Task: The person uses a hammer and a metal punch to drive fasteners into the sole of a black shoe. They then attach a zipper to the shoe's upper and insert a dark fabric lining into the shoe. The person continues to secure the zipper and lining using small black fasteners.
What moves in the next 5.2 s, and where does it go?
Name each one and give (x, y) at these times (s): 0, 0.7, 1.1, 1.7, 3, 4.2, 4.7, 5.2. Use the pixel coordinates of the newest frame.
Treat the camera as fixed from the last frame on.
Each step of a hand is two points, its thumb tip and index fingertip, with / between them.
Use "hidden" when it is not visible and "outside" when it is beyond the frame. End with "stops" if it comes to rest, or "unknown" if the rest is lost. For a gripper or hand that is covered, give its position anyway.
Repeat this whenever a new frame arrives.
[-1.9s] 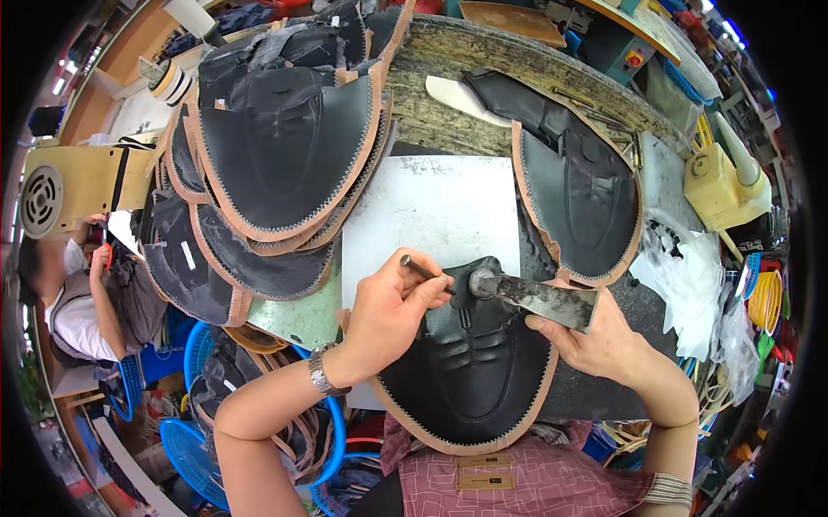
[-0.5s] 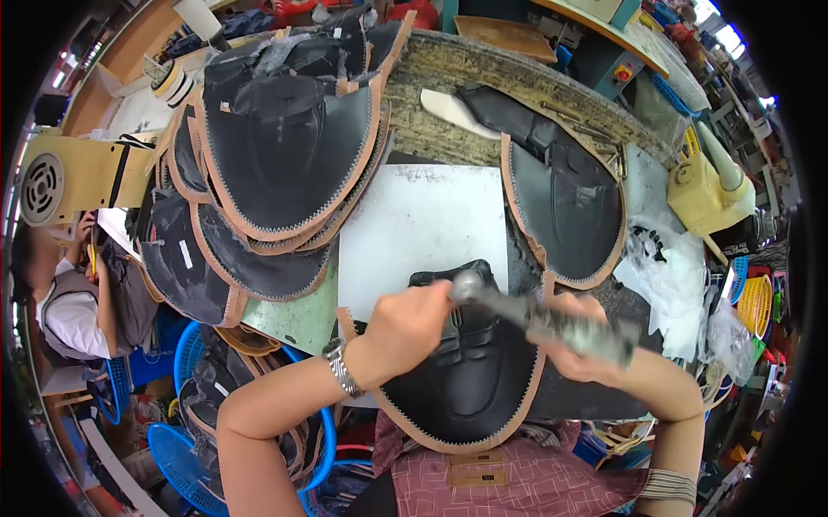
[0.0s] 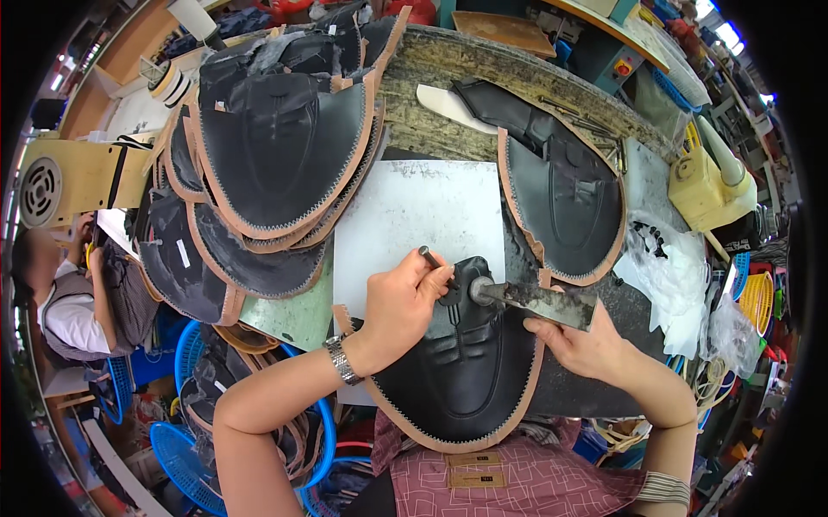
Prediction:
hammer with wooden handle: (541, 301) (546, 303) (534, 315) (615, 190) (618, 289) (535, 301) (529, 305) (544, 313)
metal punch: (435, 262) (439, 266) (408, 239) (260, 76) (420, 283) (434, 259) (425, 262) (447, 261)
black shoe upper with tan trim: (459, 368) (459, 368) (459, 368) (565, 216) (572, 226) stops
black shoe upper with tan trim: (282, 149) (282, 149) (282, 149) (294, 156) (445, 365) stops
left hand: (449, 271)/(442, 270) (452, 277)/(444, 275) (419, 232)/(417, 238) (265, 79)/(251, 89) (428, 293)/(419, 286) (449, 267)/(441, 266) (438, 260)/(434, 266) (450, 269)/(440, 267)
right hand: (533, 324)/(529, 313) (540, 329)/(534, 315) (534, 323)/(534, 293) (615, 200)/(625, 189) (534, 326)/(530, 312) (532, 330)/(532, 310) (522, 327)/(516, 312) (537, 336)/(543, 316)

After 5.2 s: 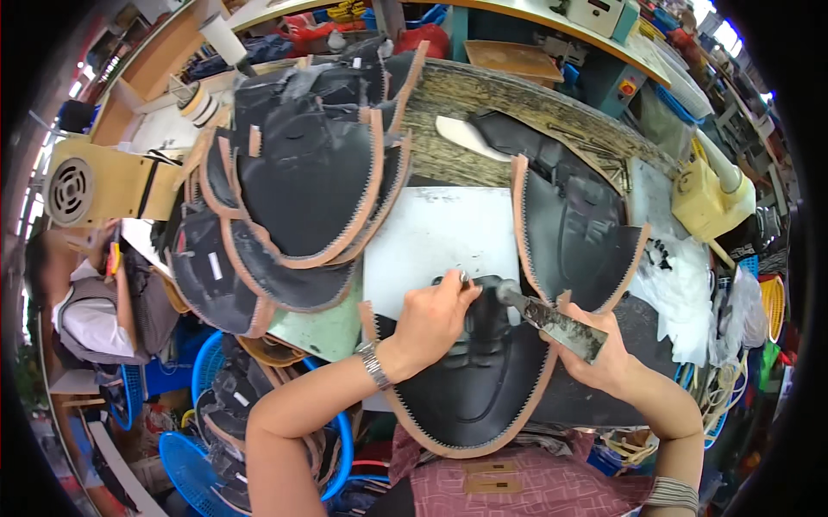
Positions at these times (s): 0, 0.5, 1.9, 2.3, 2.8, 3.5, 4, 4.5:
hammer with wooden handle: (554, 323) (616, 283) (602, 310) (541, 316) (637, 371) (610, 348) (609, 317) (511, 357)
metal punch: (464, 278) (268, 126) (433, 307) (432, 296) (458, 331) (477, 321) (461, 304) (340, 140)
black shoe upper with tan trim: (466, 375) (524, 313) (559, 234) stops
black shoe upper with tan trim: (305, 181) (306, 192) (471, 380) (471, 380) (471, 380) (471, 380) (471, 380) (462, 393)
black shoe upper with tan trim: hidden hidden (316, 195) (316, 195) (316, 195) (316, 195) (316, 195) (332, 190)
left hand: (467, 285)/(458, 283) (283, 128)/(275, 134) (452, 313)/(442, 309) (445, 297)/(444, 298) (463, 329)/(458, 320) (483, 318)/(471, 312) (471, 318)/(458, 313) (353, 147)/(341, 158)
right hand: (547, 346)/(553, 326) (598, 290)/(618, 272) (556, 342)/(556, 320) (538, 341)/(535, 326) (562, 361)/(560, 350) (563, 343)/(557, 322) (575, 347)/(567, 340) (518, 373)/(528, 346)

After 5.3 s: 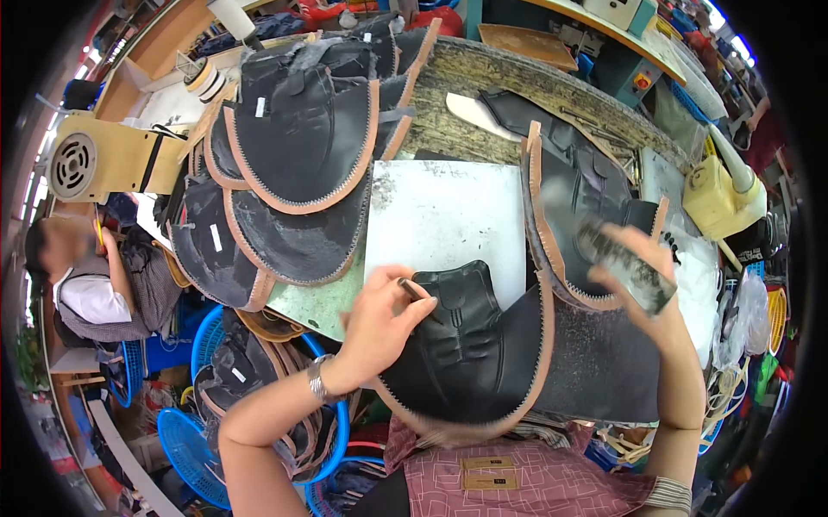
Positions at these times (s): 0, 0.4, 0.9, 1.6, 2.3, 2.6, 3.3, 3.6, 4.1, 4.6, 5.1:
hammer with wooden handle: (621, 262) (526, 303) (597, 329) (539, 312) (560, 307) (540, 303) (493, 318) (647, 204) (615, 244) (524, 282) (528, 287)
metal punch: (414, 292) (408, 278) (438, 294) (442, 283) (467, 290) (437, 266) (328, 93) (290, 86) (431, 287) (413, 269) (420, 265)
black shoe upper with tan trim: (466, 352) (461, 361) (461, 361) (461, 361) (461, 361) (461, 361) (454, 357) (564, 253) (585, 211) stops
black shoe upper with tan trim: (308, 140) (308, 140) (308, 140) (308, 140) (308, 140) (308, 140) (324, 138) (309, 135) (453, 354) (460, 356) (460, 356)
left hand: (420, 287)/(414, 287) (422, 280)/(422, 281) (451, 296)/(441, 289) (443, 289)/(439, 283) (458, 288)/(450, 285) (444, 263)/(443, 270) (321, 83)/(317, 103) (294, 76)/(285, 85) (426, 273)/(418, 273) (426, 273)/(423, 270) (435, 268)/(431, 268)
right hand: (596, 273)/(604, 247) (528, 331)/(539, 316) (542, 329)/(544, 315) (534, 339)/(534, 324) (546, 331)/(543, 318) (538, 332)/(535, 315) (512, 337)/(513, 308) (632, 240)/(643, 219) (602, 264)/(612, 230) (522, 314)/(531, 289) (527, 316)/(529, 295)

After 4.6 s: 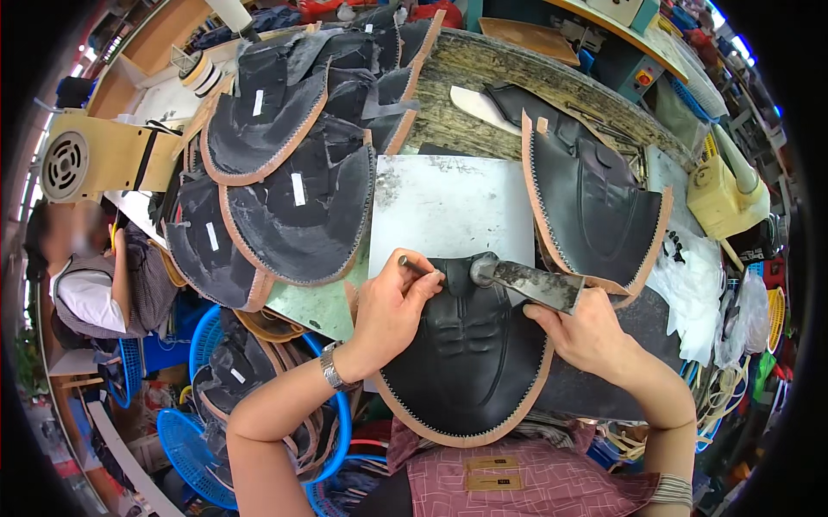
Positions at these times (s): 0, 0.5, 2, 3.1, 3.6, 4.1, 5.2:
hammer with wooden handle: (530, 282) (534, 285) (542, 297) (578, 297) (549, 304) (579, 322) (646, 357)
metal punch: (417, 269) (423, 265) (427, 253) (451, 256) (444, 255) (452, 265) hidden
black shoe upper with tan trim: (466, 355) (466, 355) (466, 355) (466, 355) (466, 355) (466, 355) (462, 373)
left hand: (429, 273)/(426, 269) (439, 268)/(435, 267) (441, 259)/(438, 258) (459, 265)/(453, 265) (453, 255)/(451, 263) (451, 263)/(450, 264) (452, 295)/(446, 276)
right hand: (529, 315)/(538, 289) (535, 317)/(536, 295) (539, 329)/(538, 312) (557, 337)/(557, 326) (541, 337)/(542, 318) (565, 348)/(573, 345) (499, 302)/(502, 275)

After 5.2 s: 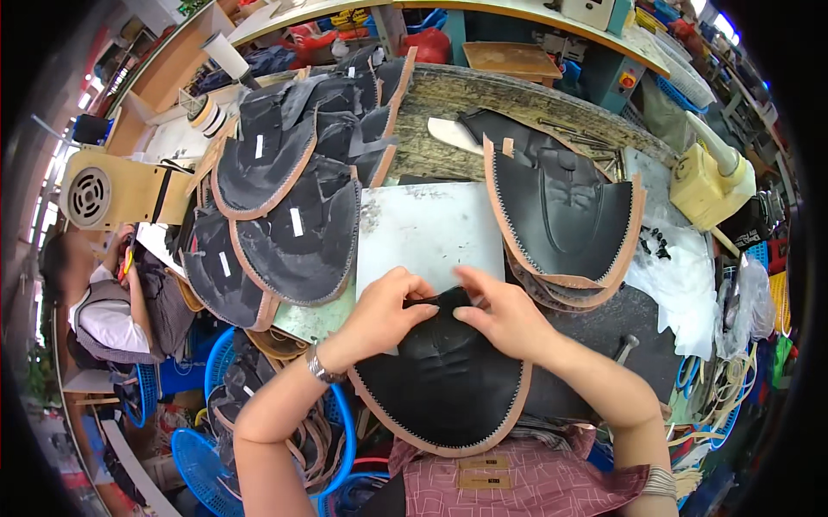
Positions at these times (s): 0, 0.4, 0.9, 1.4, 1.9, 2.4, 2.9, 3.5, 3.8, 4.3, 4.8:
hammer with wooden handle: (624, 354) (624, 354) (624, 354) (624, 354) (624, 354) (624, 354) (624, 354) (624, 354) (624, 354) (617, 387) (650, 376)
black shoe upper with tan trim: (442, 377) (449, 389) (458, 392) (461, 399) (560, 202) (585, 200) (580, 203) (336, 218) (331, 204) (338, 214) (338, 214)
left hand: (430, 308)/(426, 291) (451, 337)/(458, 332) (462, 350)/(460, 335) (461, 356)/(459, 350) (480, 136)/(469, 139) (543, 154)/(530, 157) (528, 178)/(482, 104) (430, 360)/(441, 310) (428, 266)/(429, 200) outside (519, 401)/(544, 366)
right hand: (468, 310)/(469, 285) (466, 330)/(465, 312) (474, 335)/(471, 328) (489, 353)/(498, 315) (600, 200)/(630, 155) (618, 234)/(640, 222) (643, 207)/(682, 161) (386, 215)/(365, 178) (564, 240)/(555, 190) (613, 393)/(628, 366) (646, 393)/(652, 369)

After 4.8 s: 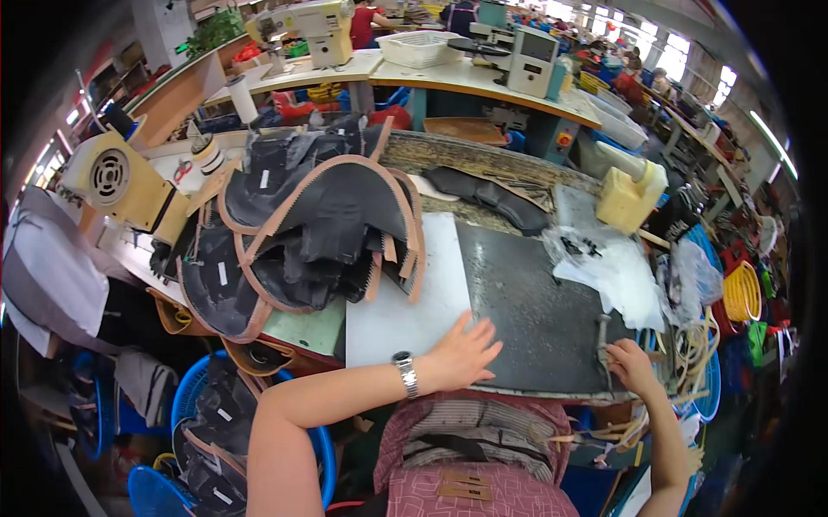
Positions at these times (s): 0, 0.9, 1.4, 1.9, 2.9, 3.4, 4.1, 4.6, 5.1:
black shoe upper with tan trim: (330, 235) (499, 326) (498, 322) (495, 333) (486, 339) (483, 342) (484, 343) (481, 337) (480, 334)
small black fastener: hidden hidden hidden (555, 281) (555, 281) (555, 281) (555, 281) (557, 284) (570, 320)
left hand: (493, 386)/(508, 350) (519, 370)/(524, 346) (549, 336)/(542, 345) (524, 334)/(522, 343) (533, 360)/(540, 345) (521, 365)/(538, 347) (533, 385)/(533, 374) (532, 381)/(537, 368) (524, 380)/(533, 370)
right hand: (610, 372)/(608, 348) (563, 305)/(541, 304) (558, 343)/(555, 345) (551, 358)/(550, 352) (533, 370)/(539, 366) (531, 378)/(540, 377) (556, 252)/(557, 254) (557, 295)/(559, 286) (569, 331)/(559, 323)

